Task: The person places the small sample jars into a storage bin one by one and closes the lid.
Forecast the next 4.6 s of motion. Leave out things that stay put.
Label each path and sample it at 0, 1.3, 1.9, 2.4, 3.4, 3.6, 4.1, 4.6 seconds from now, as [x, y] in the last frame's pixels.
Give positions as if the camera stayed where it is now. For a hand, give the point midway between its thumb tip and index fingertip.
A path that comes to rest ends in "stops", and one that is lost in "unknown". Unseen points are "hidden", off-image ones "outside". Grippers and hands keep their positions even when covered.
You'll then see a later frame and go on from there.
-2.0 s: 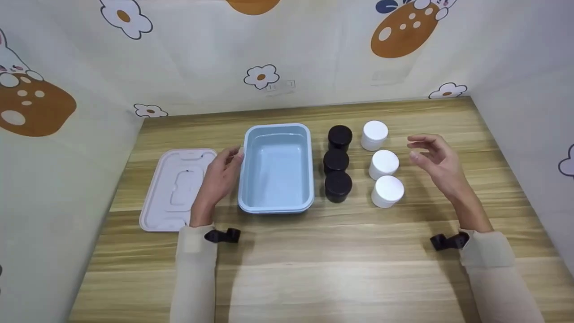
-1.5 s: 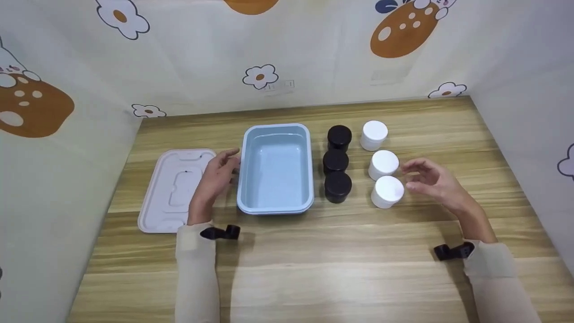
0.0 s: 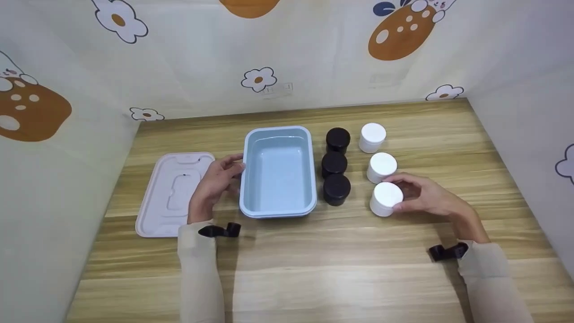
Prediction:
white sample jar: [386, 199] [384, 188] [373, 171] [350, 157] [311, 142] [305, 141] [284, 135] [270, 136]
right hand: [386, 199] [385, 185] [372, 169] [350, 157] [307, 140] [300, 138] [278, 133] [264, 133]

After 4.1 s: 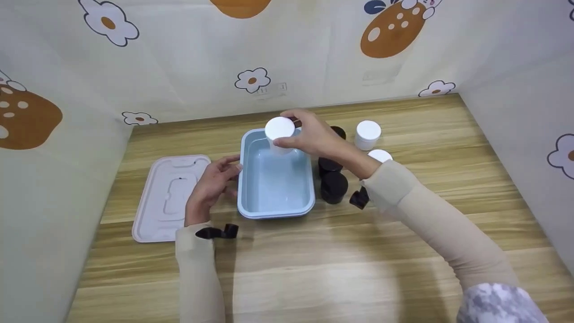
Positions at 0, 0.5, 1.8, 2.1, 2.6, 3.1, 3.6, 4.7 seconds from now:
white sample jar: [280, 135] [266, 137] [257, 139] [257, 143] [259, 147] [261, 154] stops
right hand: [274, 133] [259, 133] [251, 136] [251, 139] [253, 147] [255, 152] [260, 153] [267, 136]

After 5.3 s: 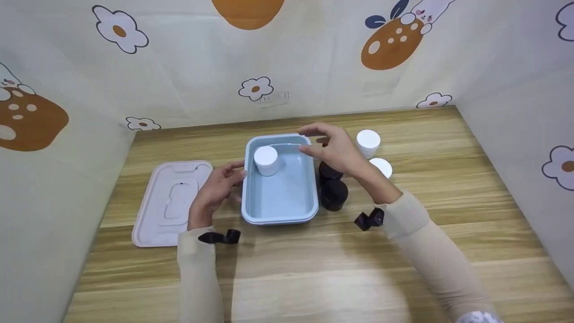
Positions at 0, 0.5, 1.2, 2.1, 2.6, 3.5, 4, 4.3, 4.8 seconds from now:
white sample jar: [381, 169] [381, 169] [381, 169] [376, 173] [377, 173] [374, 170] [370, 166] [362, 165] [351, 163]
right hand: [296, 142] [324, 150] [365, 153] [372, 166] [370, 173] [370, 174] [365, 167] [357, 166] [346, 164]

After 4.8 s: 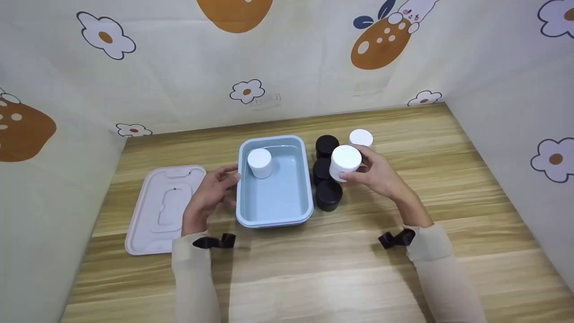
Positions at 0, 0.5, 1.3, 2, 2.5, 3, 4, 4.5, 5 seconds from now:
white sample jar: [344, 163] [329, 163] [302, 163] [281, 164] [266, 169] [263, 177] [261, 183] stops
right hand: [340, 164] [324, 162] [298, 163] [277, 164] [262, 172] [261, 180] [264, 182] [268, 163] [292, 142]

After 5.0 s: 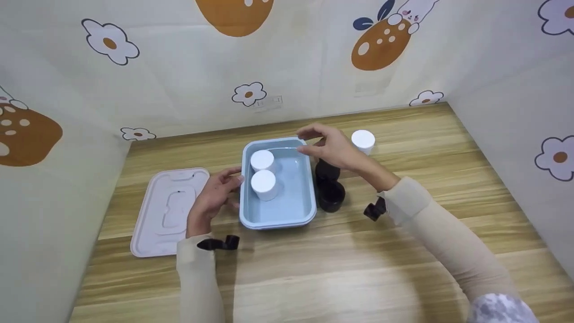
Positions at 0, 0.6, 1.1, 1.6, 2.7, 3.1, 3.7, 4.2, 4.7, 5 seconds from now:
white sample jar: [362, 142] [362, 142] [362, 142] [361, 144] [362, 144] [362, 144] [358, 138] [346, 137] [321, 152] [302, 166]
right hand: [294, 144] [336, 132] [356, 135] [356, 139] [357, 144] [356, 143] [352, 136] [339, 135] [312, 151] [294, 168]

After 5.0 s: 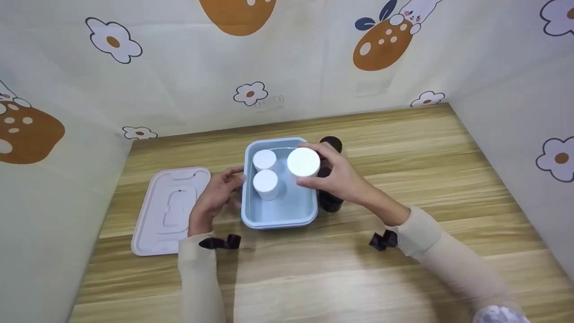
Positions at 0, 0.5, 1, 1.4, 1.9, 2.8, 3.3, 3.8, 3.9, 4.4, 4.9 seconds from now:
white sample jar: [303, 165] [284, 184] [271, 198] [266, 197] [267, 205] stops
right hand: [295, 167] [275, 187] [265, 201] [261, 200] [261, 208] [278, 195] [310, 189] [327, 185] [329, 187] [327, 192] [327, 196]

